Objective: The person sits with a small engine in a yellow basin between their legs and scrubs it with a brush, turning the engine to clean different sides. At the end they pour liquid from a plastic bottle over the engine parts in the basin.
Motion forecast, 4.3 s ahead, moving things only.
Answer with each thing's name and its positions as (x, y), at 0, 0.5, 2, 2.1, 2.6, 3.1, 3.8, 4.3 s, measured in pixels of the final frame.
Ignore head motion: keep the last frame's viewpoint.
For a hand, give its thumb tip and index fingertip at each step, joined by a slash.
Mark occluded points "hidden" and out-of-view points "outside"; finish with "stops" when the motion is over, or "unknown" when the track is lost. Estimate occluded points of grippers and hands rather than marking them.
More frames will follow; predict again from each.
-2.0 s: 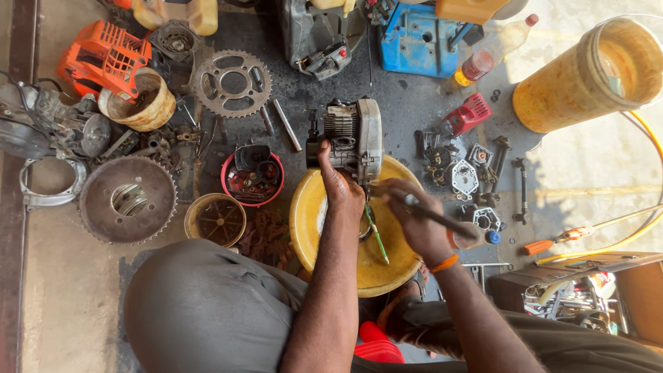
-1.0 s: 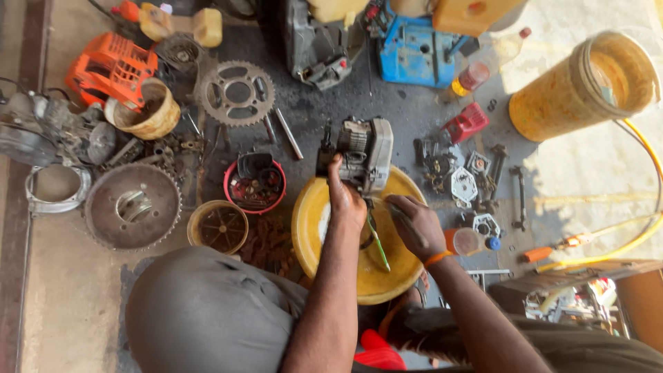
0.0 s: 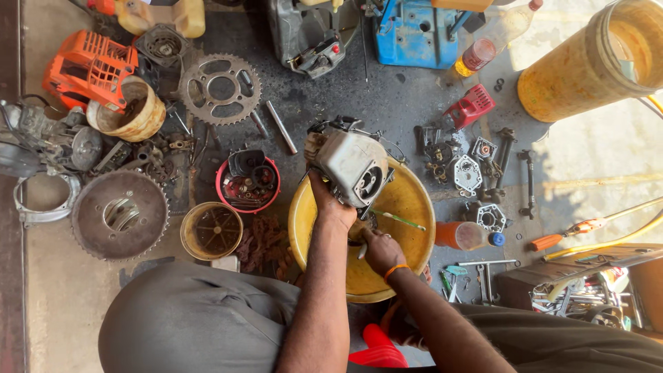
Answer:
small grey engine: (349, 163) (354, 164) (369, 170) (368, 169) (370, 175) (374, 179) (384, 178) (374, 173)
dark-handled paintbrush: (365, 234) (426, 206) (404, 222) (431, 218) (460, 210) (406, 233) (421, 247) (417, 214)
left hand: (306, 163)/(336, 149) (316, 164)/(347, 148) (332, 161)/(363, 152) (328, 159)/(361, 147) (333, 156)/(367, 143) (339, 169)/(373, 156) (348, 174)/(382, 168) (340, 168)/(376, 159)
right hand: (368, 242)/(365, 233) (387, 206)/(382, 194) (394, 224)/(389, 210) (390, 215)/(388, 205) (433, 199)/(423, 195) (397, 212)/(391, 189) (411, 231)/(405, 201) (406, 198)/(407, 191)

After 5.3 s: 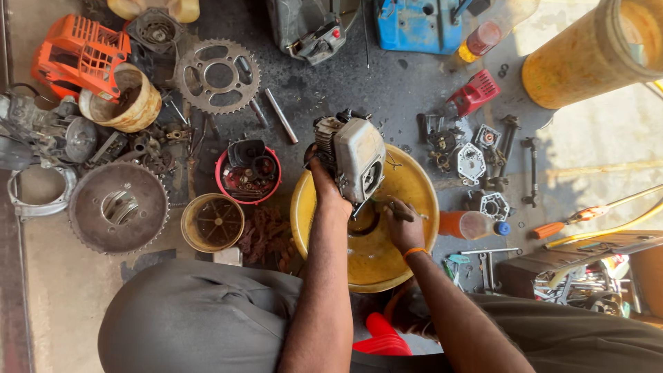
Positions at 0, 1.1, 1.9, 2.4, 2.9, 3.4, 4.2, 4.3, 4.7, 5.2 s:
small grey engine: (350, 155) (354, 158) (368, 167) (371, 167) (357, 163) (347, 155) (369, 163) (371, 169) (373, 163) (371, 162)
dark-handled paintbrush: (396, 211) (462, 195) (423, 210) (422, 225) (457, 193) (358, 243) (431, 205) (431, 215) (424, 233) (449, 201)
left hand: (310, 146)/(342, 132) (317, 151)/(356, 136) (332, 164)/(369, 149) (338, 158)/(377, 148) (324, 149)/(361, 142) (304, 151)/(339, 137) (326, 153)/(363, 143) (332, 154)/(370, 144) (330, 155)/(363, 142) (332, 164)/(367, 146)
right hand: (386, 209)/(390, 199) (450, 186)/(433, 178) (394, 205)/(392, 186) (397, 212)/(391, 192) (441, 186)/(442, 174) (353, 248)/(348, 236) (415, 197)/(409, 179) (417, 202)/(410, 179) (408, 217)/(399, 193) (434, 183)/(420, 177)

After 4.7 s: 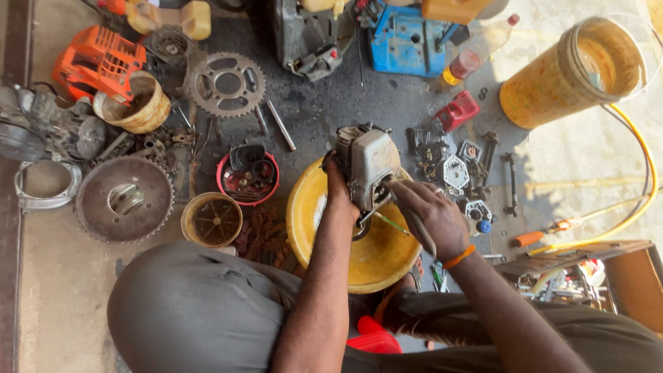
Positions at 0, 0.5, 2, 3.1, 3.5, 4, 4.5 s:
small grey engine: (366, 166) (364, 165) (371, 173) (366, 166) (365, 171) (349, 170) (349, 175)
dark-handled paintbrush: (412, 220) (435, 197) (410, 210) (415, 215) (401, 235) (435, 197) (377, 227)
left hand: (327, 157)/(357, 147) (328, 166)/(360, 151) (335, 163)/(371, 153) (329, 162)/(361, 152) (328, 164)/(362, 155) (329, 154)/(331, 167) (339, 166)/(324, 172)
right hand: (397, 205)/(389, 183) (421, 180)/(409, 176) (401, 197)/(392, 175) (397, 201)/(390, 186) (391, 209)/(383, 189) (408, 198)/(406, 195) (367, 227)/(371, 226)

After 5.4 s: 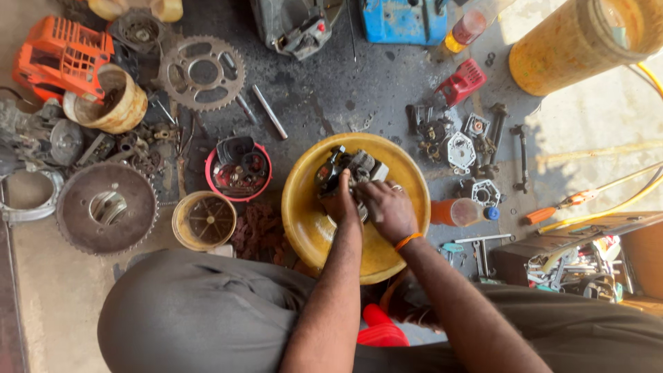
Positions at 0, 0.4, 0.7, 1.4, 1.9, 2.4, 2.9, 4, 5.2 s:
small grey engine: (352, 176) (355, 172) (367, 177) (353, 183) (335, 170) (348, 159) (356, 168) stops
dark-handled paintbrush: (370, 203) (382, 189) (395, 203) (397, 234) (383, 194) (382, 178) (443, 166) (389, 171) (398, 159)
yellow plastic basin: (356, 208) (356, 208) (356, 208) (356, 208) (334, 175) (331, 171) stops
left hand: (345, 172)/(331, 174) (346, 163)/(307, 188) (372, 165)/(341, 174) (344, 168)/(316, 177) (324, 162)/(298, 166) (334, 156)/(320, 153) (340, 159)/(330, 157) (337, 156)/(320, 156) (341, 160)/(328, 161)
right hand: (368, 200)/(357, 187) (371, 189)/(371, 182) (380, 199)/(381, 189) (380, 228)/(376, 227) (375, 192)/(376, 191) (356, 172)/(349, 177) (405, 164)/(406, 157) (376, 166)/(376, 165) (381, 164)/(383, 168)

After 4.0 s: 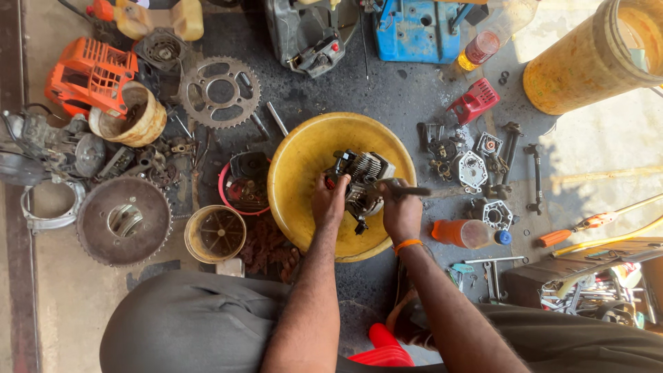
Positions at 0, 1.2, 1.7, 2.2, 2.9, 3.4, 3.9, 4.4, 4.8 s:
small grey engine: (363, 181) (365, 181) (367, 183) (366, 183) (354, 173) (364, 175) (350, 170) (346, 178) (347, 181)
dark-handled paintbrush: (399, 191) (408, 178) (405, 188) (401, 190) (372, 207) (440, 185) (377, 189) (366, 207) (363, 206)
left hand: (348, 174)/(330, 173) (351, 178)/(338, 178) (354, 180)/(336, 177) (350, 181)/(334, 177) (333, 180)/(326, 175) (361, 190)/(347, 178) (350, 185)/(346, 180) (338, 195)/(332, 187) (332, 193)/(338, 191)
right hand: (386, 185)/(386, 184) (391, 183)/(393, 187) (388, 185)/(388, 189) (383, 193)/(382, 195) (367, 193)/(363, 197) (421, 177)/(418, 182) (360, 190)/(357, 176) (355, 210)/(347, 199) (355, 212)/(350, 205)

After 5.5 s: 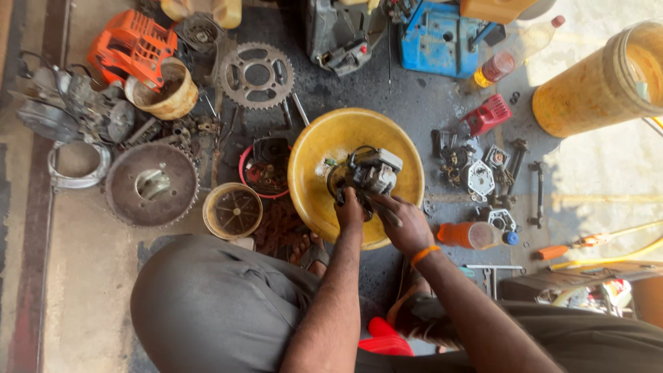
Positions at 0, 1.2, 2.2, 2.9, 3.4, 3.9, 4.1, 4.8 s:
small grey engine: (368, 176) (367, 173) (364, 166) (374, 179) (373, 171) (372, 169) (365, 163) (369, 162)
dark-handled paintbrush: (383, 210) (407, 203) (420, 193) (432, 185) (432, 185) (432, 185) (432, 185) (377, 207)
green toothbrush: (331, 163) (331, 163) (331, 163) (331, 163) (331, 163) (331, 163) (345, 167) (391, 184)
yellow plastic basin: (355, 179) (355, 179) (355, 179) (359, 190) (361, 189) stops
left hand: (349, 183)/(356, 184) (350, 180)/(354, 181) (346, 164)/(343, 173) (354, 167)/(348, 178) (380, 165)/(358, 169) (371, 170)/(354, 172) (352, 165)/(345, 168) (355, 163)/(349, 166)
right hand: (375, 211)/(368, 199) (386, 210)/(380, 199) (391, 195)/(386, 199) (403, 233)/(403, 241) (422, 216)/(422, 229) (405, 195)/(406, 185) (389, 183)/(388, 165) (397, 207)/(398, 212)

